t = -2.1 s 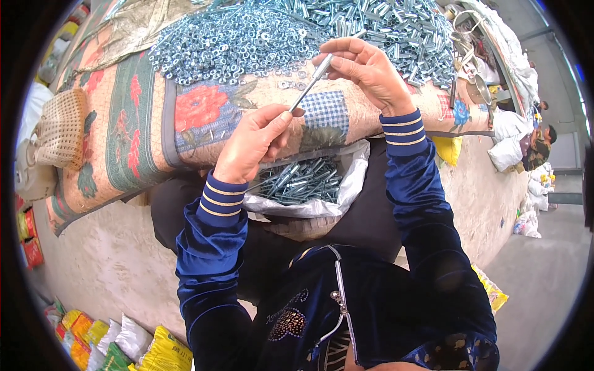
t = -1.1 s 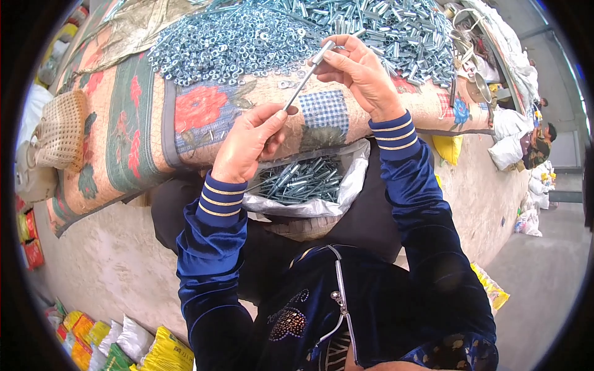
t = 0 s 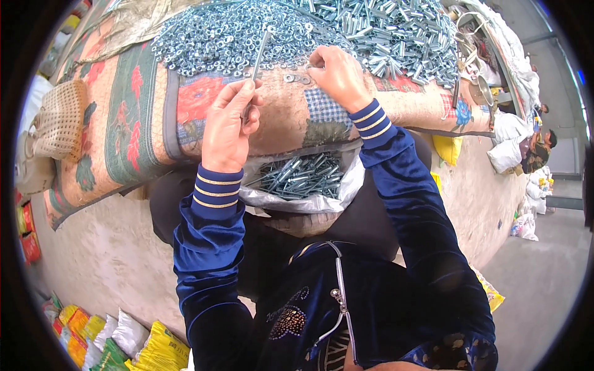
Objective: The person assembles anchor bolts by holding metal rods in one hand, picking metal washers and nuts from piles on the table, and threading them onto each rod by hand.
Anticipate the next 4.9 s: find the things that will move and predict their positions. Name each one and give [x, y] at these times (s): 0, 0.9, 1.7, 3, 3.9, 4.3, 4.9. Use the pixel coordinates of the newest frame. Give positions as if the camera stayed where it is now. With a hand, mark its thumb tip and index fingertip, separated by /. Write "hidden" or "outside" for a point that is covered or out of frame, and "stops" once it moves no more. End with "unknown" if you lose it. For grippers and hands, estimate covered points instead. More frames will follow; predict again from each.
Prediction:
threaded metal rod: [258, 69] [282, 81] [221, 68] [281, 81] [307, 76] [311, 71] [310, 77]
metal sleeve: [249, 104] [273, 96] hidden [265, 105] [287, 105] [289, 95] [283, 103]
metal washer: hidden [298, 46] hidden hidden [295, 95] [294, 89] [292, 94]
small hex nut: hidden hidden hidden [301, 51] [302, 82] [301, 81] [296, 90]
left hand: [248, 87]/[256, 84] [271, 98]/[273, 96] [218, 84]/[225, 82] [269, 97]/[271, 97] [281, 99]/[292, 119] [284, 101]/[285, 107] [286, 107]/[281, 111]
right hand: [314, 67]/[316, 63] [309, 46]/[303, 40] [263, 63]/[264, 57] [308, 54]/[299, 47] [317, 47]/[301, 54] [314, 46]/[302, 46] [299, 89]/[293, 85]

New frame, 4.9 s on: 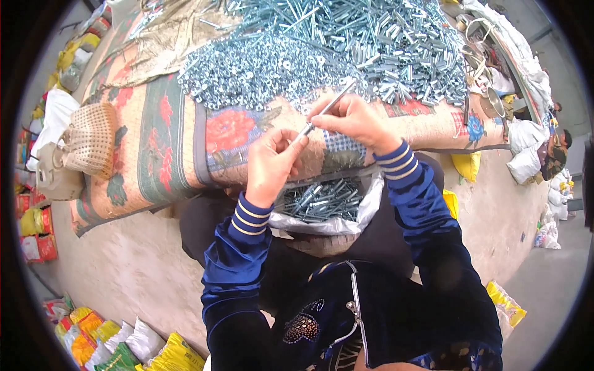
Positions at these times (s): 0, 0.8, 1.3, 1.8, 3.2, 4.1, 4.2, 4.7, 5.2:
bunch of metal rods: hidden hidden hidden hidden hidden [283, 91] [296, 81] [328, 47] [335, 57]
left hand: [304, 139]/[300, 143] [308, 147]/[296, 146] [302, 139]/[304, 151] [232, 36]/[217, 29] [214, 43]/[212, 33] [315, 78]/[308, 96] [298, 54]/[296, 84] [279, 21]/[296, 29] [322, 38]/[326, 32]
right hand: [314, 122]/[310, 119] [314, 123]/[319, 135] [315, 116]/[315, 120] [362, 144]/[360, 147] [356, 118]/[353, 111] [316, 88]/[315, 76] [328, 89]/[328, 79] [322, 72]/[319, 81] [325, 75]/[321, 78]

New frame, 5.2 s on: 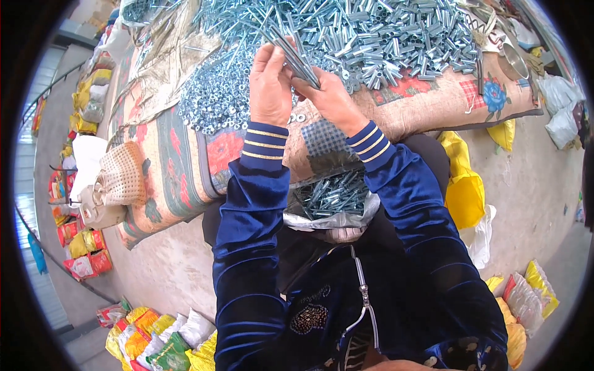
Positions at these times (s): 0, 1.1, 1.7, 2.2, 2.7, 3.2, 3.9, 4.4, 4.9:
bunch of metal rods: [295, 59] [291, 132] [274, 147] [284, 154] [252, 151] [234, 157] [242, 156] [252, 155] [227, 158]
threaded metal rod: hidden hidden [289, 140] [309, 143] [268, 129] [249, 134] [266, 136] [282, 135] [252, 131]
metal sleeve: hidden hidden hidden [309, 115] [274, 155] [258, 157] [266, 159] [277, 163] [255, 155]
metal washer: hidden hidden hidden hidden hidden hidden hidden [283, 100] [253, 126]
left hand: [271, 49]/[276, 38] [308, 158]/[311, 152] [289, 165]/[301, 159] [296, 177]/[307, 171] [270, 163]/[278, 156] [254, 165]/[257, 156] [261, 168]/[264, 161] [273, 172]/[276, 164] [252, 166]/[254, 157]
right hand: [291, 82]/[293, 83] [294, 87]/[292, 80] [324, 56]/[324, 51] [311, 116]/[304, 112] [320, 100]/[314, 91] [298, 110]/[296, 105] [316, 107]/[316, 100] [290, 102]/[284, 95] [265, 98]/[262, 89]

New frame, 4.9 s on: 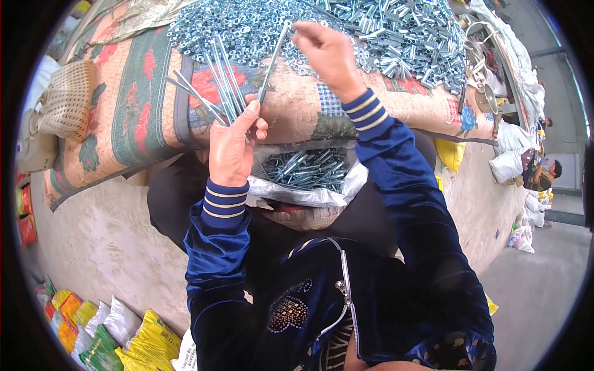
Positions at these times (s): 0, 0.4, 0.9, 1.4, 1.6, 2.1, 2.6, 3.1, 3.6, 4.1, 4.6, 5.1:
bunch of metal rods: [226, 89] [206, 92] [192, 96] [191, 97] [222, 91] [260, 89] [276, 79] [273, 81] [269, 82] [274, 87] [255, 99] [286, 106]
threaded metal rod: [271, 67] [247, 63] [226, 61] [228, 65] [269, 71] [311, 84] [326, 77] [320, 77] [315, 77] [318, 81] hidden hidden
metal sleeve: [262, 95] [242, 91] [225, 88] [225, 92] [257, 99] [290, 107] [304, 99] [298, 98] [296, 99] [296, 105] hidden hidden
metal washer: [280, 61] [244, 75] [225, 72] [226, 76] [262, 84] [299, 96] [316, 87] [303, 93] [301, 93] hidden hidden hidden
small hex nut: hidden hidden hidden hidden [301, 31] [340, 53] [320, 82] [310, 86] [305, 89] hidden hidden hidden
left hand: [255, 106]/[256, 99] [235, 104]/[237, 95] [219, 102]/[221, 94] [220, 105]/[222, 97] [247, 109]/[249, 103] [281, 115]/[282, 109] [295, 108]/[296, 105] [292, 106]/[291, 100] [290, 108]/[288, 102] [293, 113]/[292, 108] [276, 117]/[280, 117] [297, 134]/[306, 137]
right hand: [295, 42]/[294, 33] [315, 52]/[312, 48] [265, 50]/[262, 44] [278, 61]/[279, 56] [303, 36]/[300, 35] [345, 55]/[339, 50] [315, 73]/[314, 79] [323, 65]/[316, 66] [314, 66]/[316, 70] [302, 92]/[299, 90] [388, 69]/[382, 60] [365, 52]/[359, 43]

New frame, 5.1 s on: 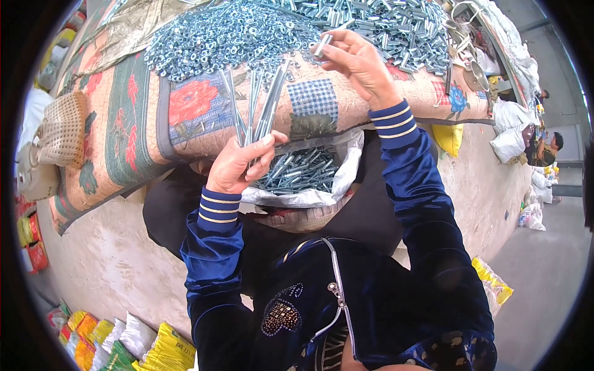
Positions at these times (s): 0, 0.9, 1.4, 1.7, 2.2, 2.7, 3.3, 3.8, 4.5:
bunch of metal rods: [256, 111] [224, 108] [208, 110] [207, 111] [222, 107] [204, 112] [225, 105] [231, 106] [226, 103]
threaded metal rod: hidden [272, 105] [239, 87] [247, 90] [263, 92] [239, 88] [266, 94] [283, 81] [280, 82]
metal sleeve: [323, 45] [255, 128] [234, 112] hidden hidden hidden hidden [268, 107] [261, 105]
metal washer: hidden hidden hidden hidden [276, 57] [235, 106] [256, 109] [273, 100] [266, 98]
small hex nut: hidden hidden hidden hidden hidden hidden [286, 62] [279, 91] [272, 91]
left hand: [270, 138]/[282, 140] [247, 121]/[257, 119] [230, 116]/[241, 113] [234, 118]/[239, 115] [247, 117]/[251, 115] [230, 112]/[232, 110] [250, 114]/[251, 111] [257, 116]/[263, 117] [254, 116]/[255, 115]
right hand: [330, 45]/[324, 37] [269, 118]/[262, 106] [320, 60]/[322, 57] [299, 63]/[302, 56] [283, 62]/[277, 53] [273, 83]/[278, 79] [288, 65]/[284, 59] [278, 78]/[270, 79] [279, 67]/[285, 81]

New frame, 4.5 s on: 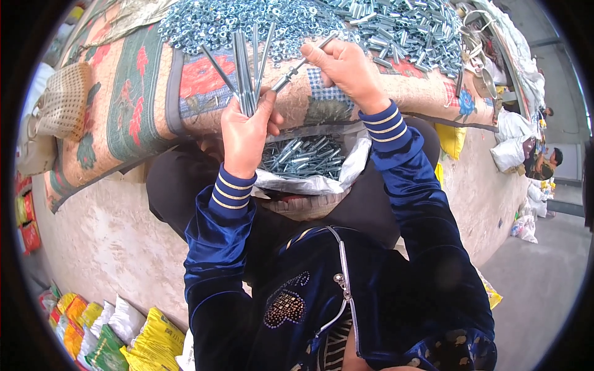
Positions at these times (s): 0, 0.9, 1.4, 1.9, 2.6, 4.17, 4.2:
bunch of metal rods: [244, 79] [248, 76] [252, 77] [255, 83] [276, 91] [235, 87] [235, 87]
threaded metal rod: hidden hidden hidden [280, 76] [309, 89] [273, 78] [273, 78]
metal sleeve: hidden hidden [385, 62] [385, 60] [343, 63] hidden hidden
left hand: [273, 94]/[273, 94] [275, 95]/[274, 97] [281, 98]/[281, 101] [281, 98]/[288, 96] [298, 112]/[309, 117] [262, 93]/[267, 95] [263, 93]/[267, 95]
right hand: [305, 48]/[307, 63] [299, 68]/[294, 61] [292, 76]/[290, 74] [381, 60]/[385, 52] [349, 60]/[337, 54] [315, 60]/[318, 52] [318, 58]/[320, 51]

